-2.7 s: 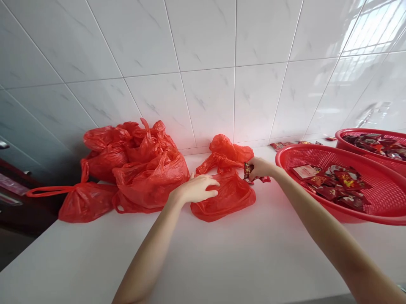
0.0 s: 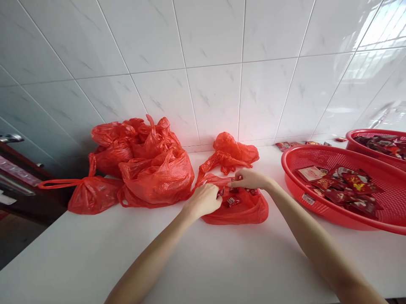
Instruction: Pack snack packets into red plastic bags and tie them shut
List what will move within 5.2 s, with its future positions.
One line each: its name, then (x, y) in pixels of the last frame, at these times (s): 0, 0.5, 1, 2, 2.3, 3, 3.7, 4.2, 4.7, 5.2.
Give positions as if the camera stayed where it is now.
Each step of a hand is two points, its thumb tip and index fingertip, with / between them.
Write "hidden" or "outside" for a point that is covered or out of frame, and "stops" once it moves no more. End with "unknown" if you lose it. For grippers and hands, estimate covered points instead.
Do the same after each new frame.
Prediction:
red plastic bag: (237, 208) (238, 210) (238, 210) (243, 204) (243, 201) (243, 205) (233, 199) (227, 177) (227, 188) (228, 183)
handful of red snack packets: (232, 195) (233, 194) (238, 193) (234, 195) (231, 197) (233, 190) (228, 194) (225, 188) stops
left hand: (219, 198)/(218, 203) (229, 198)/(231, 197) (239, 204)/(234, 204) (235, 221)/(240, 205) (234, 224)/(239, 204) (234, 231)/(236, 197) (222, 202)/(220, 190) (222, 200)/(214, 172) (221, 201)/(224, 202) (208, 183)/(214, 175)
right hand: (228, 189)/(240, 187) (234, 202)/(236, 195) (250, 202)/(250, 196) (244, 189)/(235, 186) (247, 181)/(240, 181) (241, 187)/(237, 182) (257, 196)/(254, 194) (262, 178)/(252, 178) (249, 187)/(251, 193) (258, 185)/(241, 184)

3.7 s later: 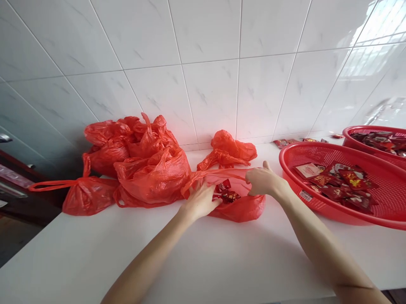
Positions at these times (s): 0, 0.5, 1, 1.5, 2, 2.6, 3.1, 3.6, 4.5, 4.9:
red plastic bag: (231, 198) (224, 176) (224, 186) (225, 182) (224, 184) (224, 177) (225, 179) (226, 179) (224, 183) (226, 183)
handful of red snack packets: (226, 193) (223, 187) (222, 189) (222, 189) (222, 189) (222, 184) (222, 186) (222, 181) hidden hidden
left hand: (220, 200)/(218, 189) (220, 199)/(211, 170) (218, 200)/(222, 201) (206, 181)/(211, 173) (208, 191)/(207, 173) (200, 178)/(203, 158) (190, 179)/(201, 160) (186, 159)/(185, 151) (175, 151)/(170, 138) (207, 152)/(204, 141)
right hand: (254, 194)/(252, 191) (260, 176)/(250, 175) (246, 185)/(249, 191) (256, 183)/(238, 182) (234, 179)/(242, 174) (258, 175)/(241, 152) (262, 174)/(244, 157) (268, 154)/(258, 137) (276, 133)/(280, 127) (258, 143)/(258, 136)

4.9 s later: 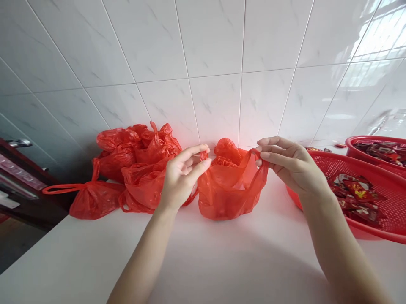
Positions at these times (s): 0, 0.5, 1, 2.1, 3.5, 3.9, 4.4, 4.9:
red plastic bag: (230, 191) (234, 198) (229, 194) (231, 181) (228, 184) (227, 186) (227, 189) (230, 191)
left hand: (212, 160)/(209, 150) (243, 162)/(241, 155) (224, 153)/(222, 145) (215, 172)/(214, 180) (190, 170)/(199, 171) (185, 165)/(190, 160) (193, 158)/(186, 145) (203, 152)/(200, 149)
right hand: (260, 153)/(260, 146) (248, 174)/(239, 154) (234, 162)/(234, 173) (247, 149)/(250, 160) (248, 150)/(245, 158) (250, 149)/(246, 156) (255, 149)/(249, 157) (246, 155)/(249, 163)

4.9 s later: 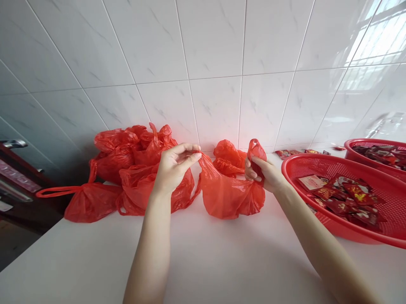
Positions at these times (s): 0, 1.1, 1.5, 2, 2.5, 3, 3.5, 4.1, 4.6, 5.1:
red plastic bag: (230, 194) (229, 199) (229, 200) (229, 199) (231, 207) (231, 207) (231, 207) (232, 207) (231, 205) (231, 204)
left hand: (203, 154)/(199, 151) (214, 158)/(215, 155) (205, 177)/(206, 167) (207, 162)/(203, 168) (233, 169)/(236, 174) (232, 166)/(229, 171) (233, 165)/(222, 182) (236, 176)/(235, 185) (232, 168)/(231, 180) (225, 168)/(231, 173)
right hand: (246, 157)/(249, 166) (239, 162)/(243, 171) (241, 162)/(244, 170) (240, 161)/(244, 170) (231, 173)/(239, 182) (230, 182)/(237, 184) (233, 179)/(230, 181) (237, 179)/(235, 180) (231, 179)/(232, 171) (234, 172)/(234, 174)

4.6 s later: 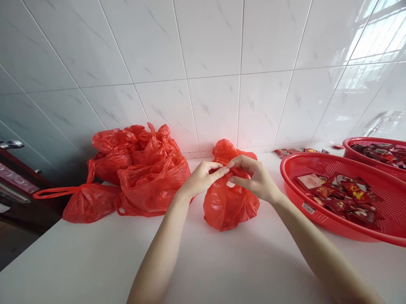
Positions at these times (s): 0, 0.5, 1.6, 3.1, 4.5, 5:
red plastic bag: (230, 204) (230, 204) (222, 201) (229, 216) (232, 211) (214, 209)
left hand: (231, 168)/(229, 179) (224, 167)/(230, 172) (209, 168)/(210, 167) (213, 156)/(212, 154) (220, 160)/(220, 159) (215, 159)/(214, 157)
right hand: (229, 178)/(230, 171) (233, 171)/(232, 173) (248, 199)/(249, 205) (215, 196)/(219, 202) (214, 189)/(226, 194) (219, 189)/(216, 185)

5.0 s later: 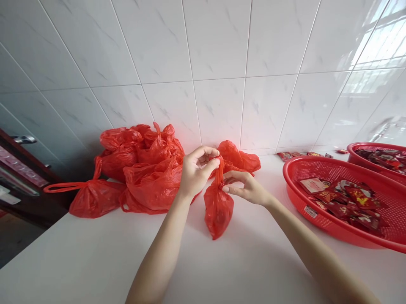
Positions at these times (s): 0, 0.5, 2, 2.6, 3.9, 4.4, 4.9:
red plastic bag: (218, 208) (232, 213) (41, 240) (48, 240) stops
red plastic bag: (232, 155) (232, 155) (232, 155) (229, 159) (235, 166) (250, 185) (240, 209)
left hand: (220, 160)/(219, 158) (232, 166)/(226, 147) (76, 187)/(4, 174) (244, 165)/(245, 165) (251, 163)/(244, 168) (210, 172)/(214, 166) (211, 182)/(216, 183)
right hand: (223, 189)/(220, 185) (226, 177)/(230, 187) (262, 185)/(256, 181) (262, 191)/(256, 182) (245, 173)/(241, 152) (277, 172)/(269, 173) (250, 193)/(240, 196)

